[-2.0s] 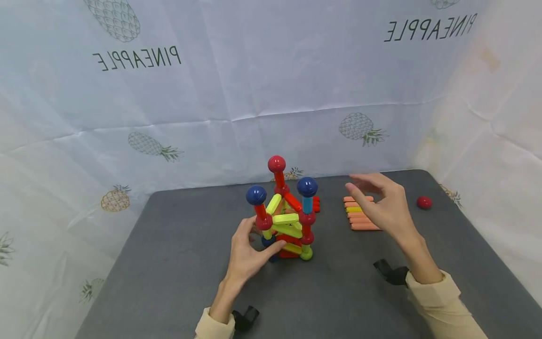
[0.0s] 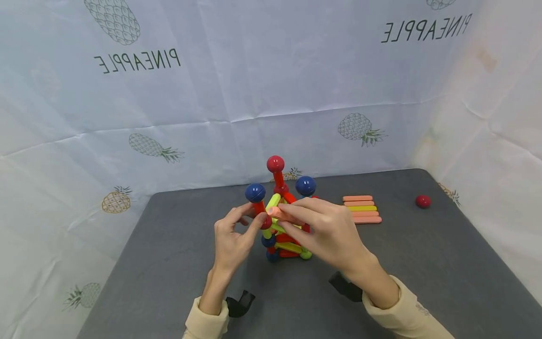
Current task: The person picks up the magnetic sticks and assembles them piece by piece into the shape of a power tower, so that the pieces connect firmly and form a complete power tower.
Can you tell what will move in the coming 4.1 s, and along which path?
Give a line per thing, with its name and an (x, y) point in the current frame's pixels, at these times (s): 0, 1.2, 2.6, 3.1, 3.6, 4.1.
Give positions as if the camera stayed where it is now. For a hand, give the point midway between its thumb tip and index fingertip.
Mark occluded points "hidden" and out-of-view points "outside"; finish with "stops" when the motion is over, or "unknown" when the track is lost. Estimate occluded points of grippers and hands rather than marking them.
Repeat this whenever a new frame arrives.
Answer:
long peach magnetic stick: (279, 214) (274, 202) (273, 201) (261, 200) (263, 194) (269, 197)
left hand: (261, 211) (261, 211) (257, 212) (267, 222) stops
right hand: (280, 223) (274, 209) (300, 228) (283, 254) (312, 247) (358, 222)

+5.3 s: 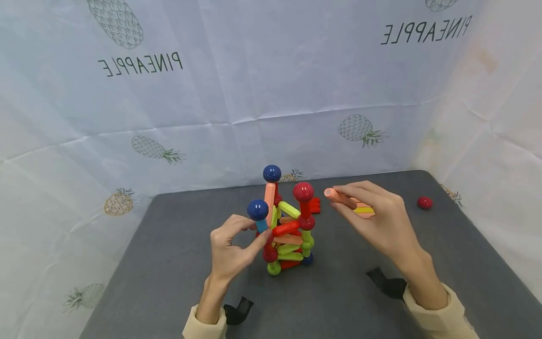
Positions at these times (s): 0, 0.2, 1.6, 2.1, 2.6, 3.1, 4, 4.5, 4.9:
long peach magnetic stick: (269, 200) (269, 200) (269, 200) (269, 200) (273, 192) (284, 195) (281, 198) (285, 200) (286, 197)
long peach magnetic stick: (336, 196) (313, 210) (274, 214) (285, 215) (283, 212) (269, 205) (265, 198) (269, 201) (269, 196)
left hand: (265, 232) (265, 232) (265, 232) (266, 234) (261, 231) (258, 218) (272, 231) (271, 234) (266, 233)
right hand: (332, 203) (312, 216) (274, 222) (307, 222) (308, 220) (286, 247) (344, 199) (359, 222) (360, 219)

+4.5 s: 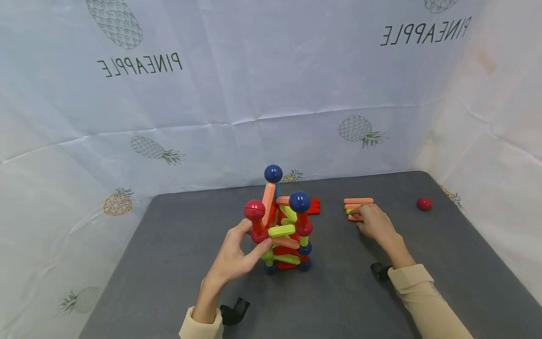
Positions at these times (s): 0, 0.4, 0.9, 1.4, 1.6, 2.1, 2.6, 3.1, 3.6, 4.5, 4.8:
long peach magnetic stick: (358, 218) (360, 220) (338, 192) (277, 233) (266, 226) (261, 216) (264, 205) (279, 212) stops
left hand: (269, 235) (265, 234) (258, 230) (258, 227) (257, 227) (255, 225) (257, 221) (264, 225) (268, 230) stops
right hand: (359, 222) (359, 220) (341, 193) (285, 231) (274, 231) (268, 223) (269, 217) (314, 200) (314, 226) (316, 225) (311, 231)

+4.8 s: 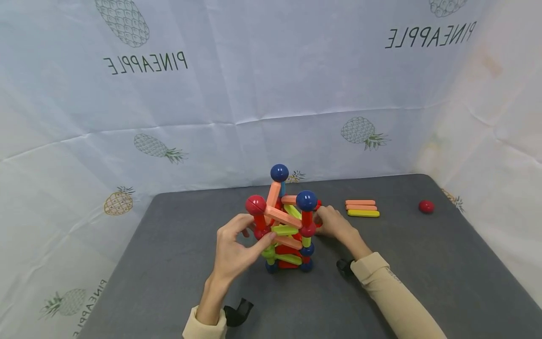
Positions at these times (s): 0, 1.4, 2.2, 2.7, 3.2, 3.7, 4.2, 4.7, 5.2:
long peach magnetic stick: (290, 200) hidden hidden hidden hidden hidden (290, 219) (290, 222) (284, 222)
long peach magnetic stick: (273, 196) (273, 196) (273, 196) (273, 196) (275, 185) (275, 194) (284, 200) (290, 203) (290, 203)
long peach magnetic stick: (284, 217) (284, 217) (284, 217) (284, 217) (272, 211) (274, 207) (275, 204) stops
short red magnetic stick: (318, 219) (283, 197) (279, 202) (282, 200) (271, 195) (257, 199) (265, 196) (271, 194) (271, 193)
left hand: (269, 230) (266, 226) (263, 224) (266, 226) (255, 220) (263, 221) (271, 228) stops
right hand: (311, 230) (278, 201) (273, 211) (277, 207) (297, 219) (282, 237) (321, 197) (319, 218) (317, 215)

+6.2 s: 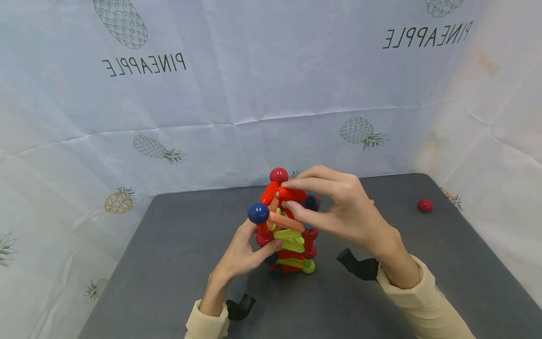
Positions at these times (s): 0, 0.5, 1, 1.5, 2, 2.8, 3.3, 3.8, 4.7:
colorful magnetic stick-and-ball tower: (285, 229) (285, 229) (285, 228) (279, 226) (272, 223) (275, 225) (293, 231) stops
long peach magnetic stick: (286, 222) (286, 222) (286, 222) (278, 223) (267, 216) (262, 217) hidden hidden hidden
long peach magnetic stick: (274, 204) (274, 201) (274, 197) (274, 193) (273, 189) (277, 194) (293, 203) stops
short red magnetic stick: (269, 193) (269, 193) (269, 193) (266, 189) (264, 182) (268, 183) (293, 189) stops
short red magnetic stick: (291, 195) (283, 205) (279, 209) (276, 206) (264, 200) (261, 201) (273, 202) stops
left hand: (279, 230) (279, 230) (281, 230) (260, 228) (262, 222) (268, 225) (277, 228) (281, 228) (282, 227)
right hand: (289, 200) (279, 214) (276, 218) (296, 214) (287, 221) (311, 201) (318, 212) (315, 213) (316, 202)

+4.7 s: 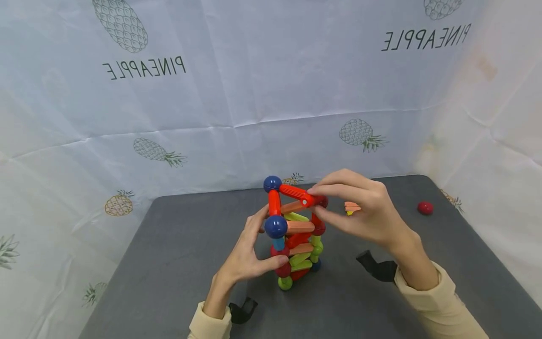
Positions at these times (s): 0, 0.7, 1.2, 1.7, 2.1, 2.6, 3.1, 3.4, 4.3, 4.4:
long peach magnetic stick: hidden hidden hidden (283, 237) (289, 227) stops
long peach magnetic stick: (291, 206) (291, 206) (288, 202) (286, 199) stops
short red magnetic stick: (293, 191) (293, 191) (293, 191) (285, 199) (278, 193) stops
short red magnetic stick: (274, 203) (274, 203) (274, 203) (281, 222) (288, 211) stops
short red magnetic stick: (313, 201) (297, 217) (297, 218) (306, 211) (302, 193) stops
long yellow magnetic stick: (350, 213) (350, 213) (350, 213) (350, 213) (360, 215) (359, 215) (333, 156) (306, 148) (289, 160) (288, 162)
right hand: (315, 204) (301, 221) (298, 221) (354, 197) (359, 219) (358, 217) (332, 161) (307, 152) (290, 160) (300, 156)

